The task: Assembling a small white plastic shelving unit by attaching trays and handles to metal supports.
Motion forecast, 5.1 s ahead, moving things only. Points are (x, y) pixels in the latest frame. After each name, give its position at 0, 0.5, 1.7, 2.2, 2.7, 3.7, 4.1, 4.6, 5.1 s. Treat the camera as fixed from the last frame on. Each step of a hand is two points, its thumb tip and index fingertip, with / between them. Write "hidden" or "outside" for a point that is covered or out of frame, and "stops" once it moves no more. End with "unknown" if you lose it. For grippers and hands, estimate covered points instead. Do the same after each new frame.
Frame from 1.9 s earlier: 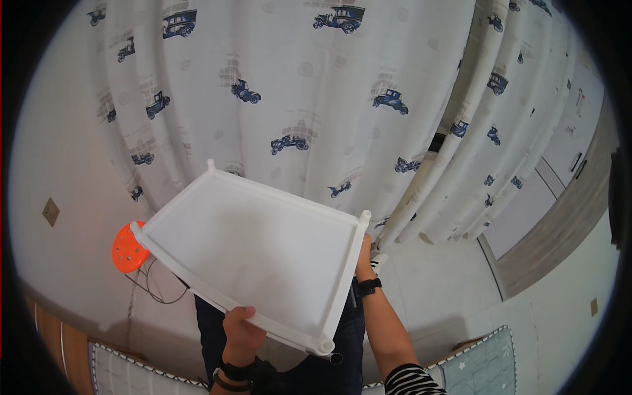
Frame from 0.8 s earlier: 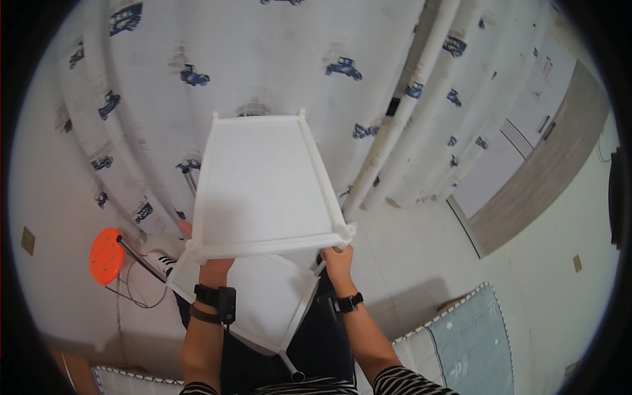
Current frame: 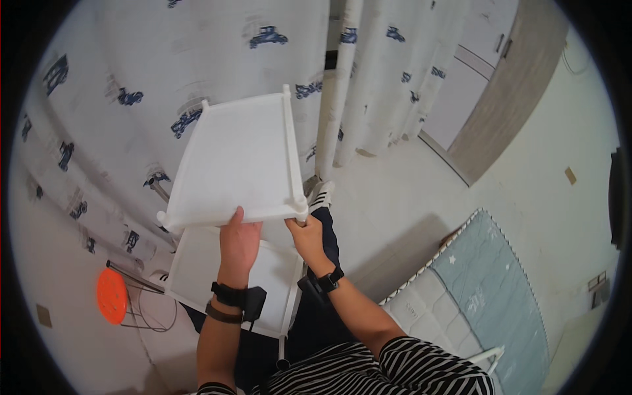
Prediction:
white plastic tray: (240, 163) (293, 150) (348, 157) (349, 162) (344, 155) (320, 148) (297, 162) (477, 220) (484, 333)
white shelving unit with metal supports: (235, 281) (241, 284) (240, 278) (235, 278) (223, 268) (218, 263) (212, 268) (226, 271) (243, 281)
short chrome tube: (134, 277) (145, 280) (142, 269) (144, 268) (141, 264) (138, 247) (128, 252) (140, 262) (160, 263)
short chrome tube: (282, 352) (275, 356) (274, 355) (269, 356) (263, 356) hidden hidden hidden (252, 352)
left hand: (238, 209)/(240, 192) (249, 185)/(262, 178) (295, 192)/(295, 175) (289, 185)/(294, 178) (310, 231)/(307, 226) (308, 234)/(308, 233) (308, 232)/(301, 238) (297, 228)/(293, 233) (268, 253)/(270, 246)
right hand: (287, 217)/(292, 222) (280, 227)/(286, 234) (364, 215)/(336, 206) (336, 188)/(323, 179) (319, 203)/(313, 192) (313, 204)/(312, 194) (324, 196)/(324, 183) (481, 248)/(473, 234) (453, 310)/(448, 310)

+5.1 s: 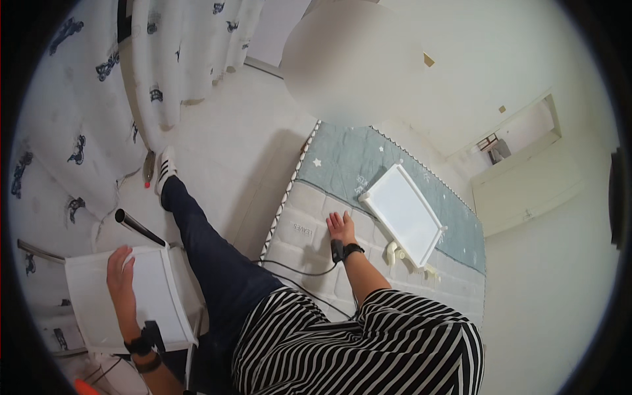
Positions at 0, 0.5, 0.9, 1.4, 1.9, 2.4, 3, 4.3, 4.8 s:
white shelving unit with metal supports: (128, 299) (128, 299) (119, 310) (107, 286) (114, 288) (113, 289) (113, 284) (116, 289) (111, 286)
short chrome tube: (69, 353) hidden hidden (94, 378) (123, 392) (115, 392) (114, 391) stops
short chrome tube: (189, 367) (189, 367) (198, 375) (164, 244) (159, 199) (167, 212) (171, 198) (179, 220) (165, 199)
left hand: (125, 265)/(124, 256) (123, 374)/(126, 375) (72, 345)/(71, 354) (99, 360)/(103, 363) (128, 362)/(132, 368) (124, 365)/(116, 362) (126, 363)/(117, 358) stops
right hand: (344, 210)/(338, 212) (244, 274)/(234, 270) (205, 366)/(191, 356) (173, 263)/(172, 255) (154, 228)/(159, 229) (167, 249)/(167, 238) (174, 246)/(171, 235) (184, 266)/(180, 253) (172, 253)/(172, 242)

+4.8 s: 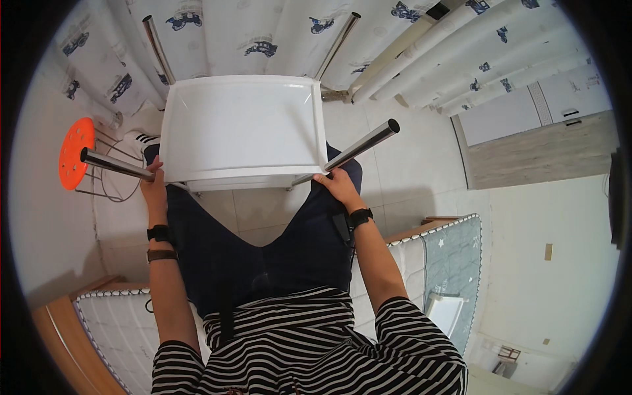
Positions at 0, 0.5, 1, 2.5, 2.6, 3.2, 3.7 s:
short chrome tube: (117, 165) (108, 159) (111, 159) (130, 165) (129, 167) (121, 166) (121, 199)
short chrome tube: (361, 147) (343, 149) (350, 154) (361, 135) (361, 134) (366, 133) (378, 134)
left hand: (160, 171)/(162, 164) (150, 166)/(152, 160) (152, 168)/(153, 163) (161, 183)/(155, 175) (162, 184)/(156, 175) (182, 183)/(177, 176) (186, 186)/(182, 178)
right hand: (315, 177)/(319, 170) (304, 177)/(310, 171) (306, 183)/(310, 176) (327, 171)/(337, 165) (324, 171)/(333, 166) (108, 187)/(110, 156) (107, 204)/(112, 192)

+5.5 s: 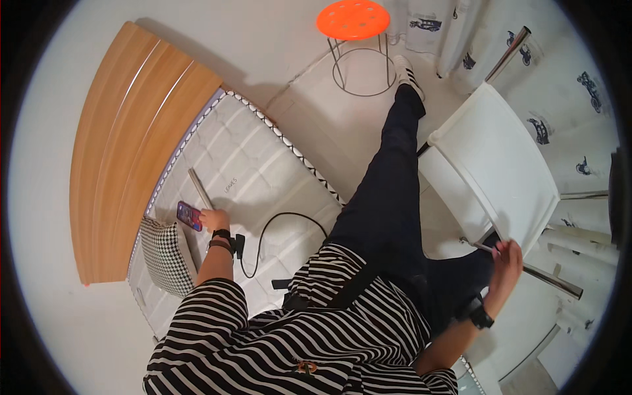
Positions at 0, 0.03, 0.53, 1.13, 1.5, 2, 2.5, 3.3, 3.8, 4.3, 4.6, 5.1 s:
short chrome tube: (548, 278) (549, 278) (550, 285) (546, 286) (548, 287) (549, 285) (549, 278) (543, 286) (548, 289) (548, 287) (546, 278) (552, 296)
left hand: (217, 208)/(206, 209) (217, 207)/(206, 206) (463, 207)/(463, 200) (370, 159)/(371, 153) (205, 222)/(203, 219) (199, 201)/(194, 199) (178, 197)/(179, 194) (491, 256)/(507, 251) (487, 242)/(502, 248) (488, 239)/(502, 243) (483, 233)/(499, 239) (485, 240)/(500, 240)
right hand: (512, 242)/(508, 237) (518, 254)/(516, 248) (546, 278)/(553, 275) (543, 276)/(540, 275) (548, 275)/(544, 276) (549, 273)/(544, 274) (544, 262)/(542, 262) (531, 268)/(530, 269) (539, 267)/(530, 273) (531, 262)/(523, 269) (535, 259)/(527, 265) (546, 269)/(539, 273)

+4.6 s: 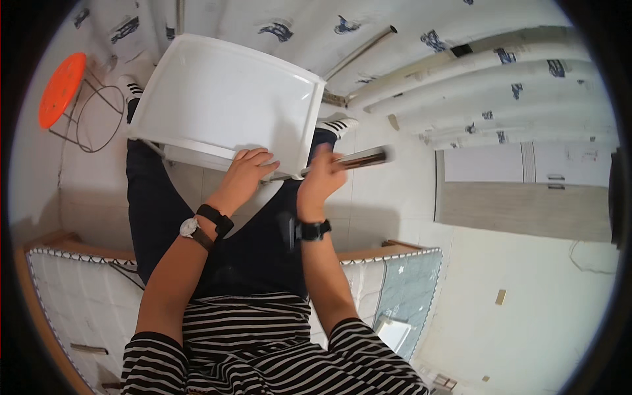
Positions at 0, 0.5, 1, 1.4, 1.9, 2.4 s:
short chrome tube: (348, 162) (368, 176) (187, 170) (90, 324) (80, 340) (85, 343)
left hand: (255, 174)/(276, 165) (261, 179)/(276, 165) (178, 221)/(176, 198) (85, 319)/(83, 323) (95, 326)/(92, 328) (85, 288)/(83, 285)
right hand: (329, 148)/(324, 162) (344, 151)/(340, 160) (208, 167)/(200, 164) (207, 193)/(206, 195) (209, 190)/(208, 193) (223, 184)/(222, 186)

